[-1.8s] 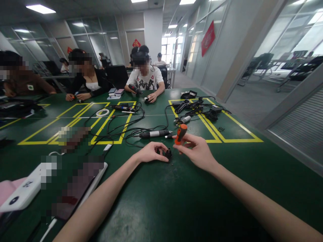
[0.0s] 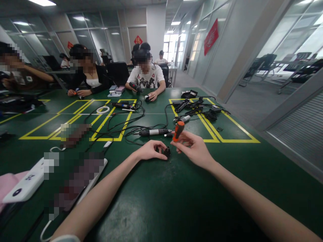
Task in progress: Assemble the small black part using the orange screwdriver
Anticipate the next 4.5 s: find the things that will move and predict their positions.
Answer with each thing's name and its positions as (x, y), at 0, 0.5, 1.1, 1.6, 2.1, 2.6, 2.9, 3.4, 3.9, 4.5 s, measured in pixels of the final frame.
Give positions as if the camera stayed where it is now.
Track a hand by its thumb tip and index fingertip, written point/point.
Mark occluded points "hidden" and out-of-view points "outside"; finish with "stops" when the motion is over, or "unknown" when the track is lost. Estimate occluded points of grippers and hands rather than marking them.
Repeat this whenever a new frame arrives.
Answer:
right hand: (170, 144)/(170, 138) (171, 143)/(171, 136) (172, 143)/(172, 138) (172, 142)/(172, 136) (172, 145)/(173, 136) (173, 142)/(172, 136) (172, 141)/(170, 134) (174, 144)/(175, 139) (174, 144)/(176, 137) (172, 143)/(171, 130)

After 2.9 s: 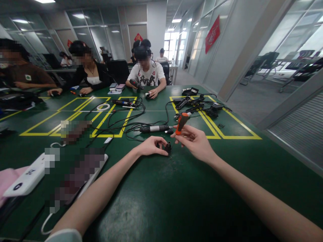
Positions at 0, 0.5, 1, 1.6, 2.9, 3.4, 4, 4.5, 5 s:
right hand: (173, 136)/(171, 130) (174, 140)/(175, 135) (175, 139)/(177, 132) (173, 139)/(171, 126) (172, 137)/(172, 128) (172, 137)/(171, 129) (172, 138)/(173, 132) stops

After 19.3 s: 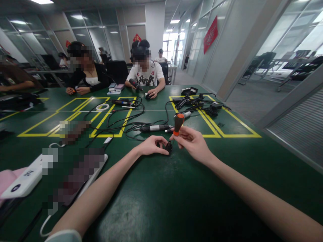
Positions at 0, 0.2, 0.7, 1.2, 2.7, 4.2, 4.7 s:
right hand: (171, 137)/(172, 133) (172, 136)/(178, 129) (172, 136)/(176, 131) (172, 137)/(174, 132) (172, 137)/(174, 132) (173, 136)/(179, 130) (173, 136)/(178, 130)

